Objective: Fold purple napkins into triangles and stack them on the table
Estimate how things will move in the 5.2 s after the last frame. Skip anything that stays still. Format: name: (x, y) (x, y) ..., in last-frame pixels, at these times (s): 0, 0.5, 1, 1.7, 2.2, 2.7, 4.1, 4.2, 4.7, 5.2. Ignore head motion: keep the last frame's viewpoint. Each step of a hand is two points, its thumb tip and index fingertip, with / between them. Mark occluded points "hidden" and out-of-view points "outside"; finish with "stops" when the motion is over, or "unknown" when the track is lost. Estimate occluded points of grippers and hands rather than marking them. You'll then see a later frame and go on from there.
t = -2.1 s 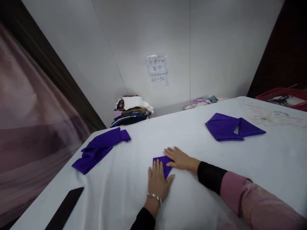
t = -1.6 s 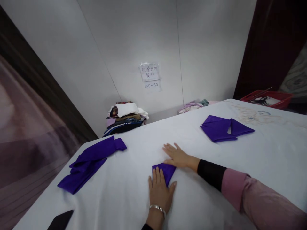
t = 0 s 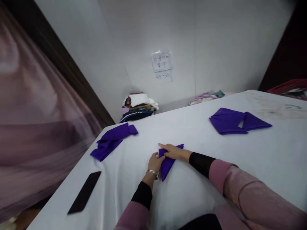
purple cloth napkin: (167, 160) (168, 153) (175, 144) (193, 121) (206, 114) (207, 114) (207, 112) (209, 112) stops
left hand: (164, 157)/(160, 153) (165, 151)/(164, 150) (172, 143)/(171, 140) (178, 140)/(174, 139) (177, 142)/(175, 140) (177, 142)/(176, 141) (179, 142)/(178, 142) (178, 142)/(178, 142) (181, 142)/(180, 142) (146, 142)/(145, 141)
right hand: (165, 155)/(158, 144) (181, 145)/(179, 140) (181, 139)/(179, 139) (195, 116)/(196, 115) (208, 109)/(212, 107) (210, 110)/(212, 109) (202, 115)/(200, 111) (202, 115)/(200, 111) (197, 128)/(195, 122) (175, 175)/(166, 164)

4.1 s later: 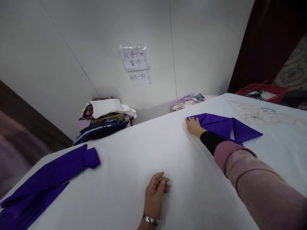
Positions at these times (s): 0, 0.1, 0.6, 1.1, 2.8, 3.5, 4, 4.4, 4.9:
purple cloth napkin: (55, 171) (55, 171) (55, 171) (55, 171) (107, 167) outside outside outside outside
left hand: (165, 179)/(164, 175) (165, 178)/(164, 174) (168, 179)/(166, 174) (111, 186)/(110, 183) (116, 170)/(119, 166) (122, 203)/(119, 212) (138, 228)/(135, 219) (136, 227)/(135, 228) outside
right hand: (189, 124)/(186, 119) (189, 125)/(186, 120) (186, 144)/(182, 135) outside outside/(152, 203) (168, 213)/(164, 201) (174, 203)/(171, 196) (170, 218)/(163, 203) (170, 214)/(162, 200)

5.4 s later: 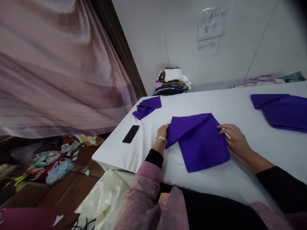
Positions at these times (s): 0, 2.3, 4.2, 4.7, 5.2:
purple cloth napkin: (199, 139) (204, 137) (211, 75) (210, 124) (209, 144)
right hand: (224, 135)/(219, 136) (223, 120)/(223, 122) unknown

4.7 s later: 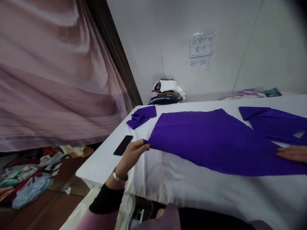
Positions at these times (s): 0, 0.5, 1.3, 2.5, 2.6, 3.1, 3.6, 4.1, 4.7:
purple cloth napkin: (204, 137) (204, 158) (200, 149) (201, 150) (201, 151) (199, 146) (196, 147) (198, 144) (194, 146)
left hand: (150, 145)/(150, 149) (157, 150)/(157, 155) (162, 133)/(162, 136) (159, 135)/(160, 134) (160, 135)/(160, 133) (189, 159)/(186, 147) (192, 159)/(187, 146) (201, 171)/(199, 154) (201, 167)/(196, 152)

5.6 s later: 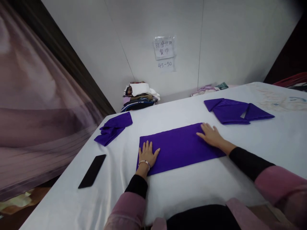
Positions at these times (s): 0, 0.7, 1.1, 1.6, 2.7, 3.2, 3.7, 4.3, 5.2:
purple cloth napkin: (175, 147) (181, 146) (180, 147) (179, 148) (179, 147) (181, 146) (177, 147) (178, 145) (180, 146)
left hand: (159, 148)/(151, 142) (171, 143)/(163, 137) (144, 145)/(136, 144) (170, 164)/(165, 152) (135, 172)/(126, 166) (166, 146)/(161, 139) unknown
right hand: (197, 133)/(200, 126) (181, 161)/(178, 147) (182, 161)/(178, 147) (162, 163)/(159, 149) (211, 155)/(208, 144) (165, 150)/(164, 139) (173, 136)/(174, 130) (174, 163)/(170, 148) (177, 165)/(174, 149)

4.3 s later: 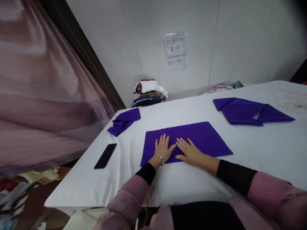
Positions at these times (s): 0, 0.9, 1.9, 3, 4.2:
purple cloth napkin: (182, 141) (184, 142) (173, 144) (200, 137) (202, 139)
left hand: (174, 144)/(168, 136) (165, 147)/(158, 141) (145, 148)/(139, 145) (206, 139)/(206, 136) (187, 159)/(190, 159)
right hand: (176, 157)/(174, 143) (179, 159)/(177, 144) (191, 153)/(188, 139) (225, 135)/(216, 136) (215, 129)/(215, 124)

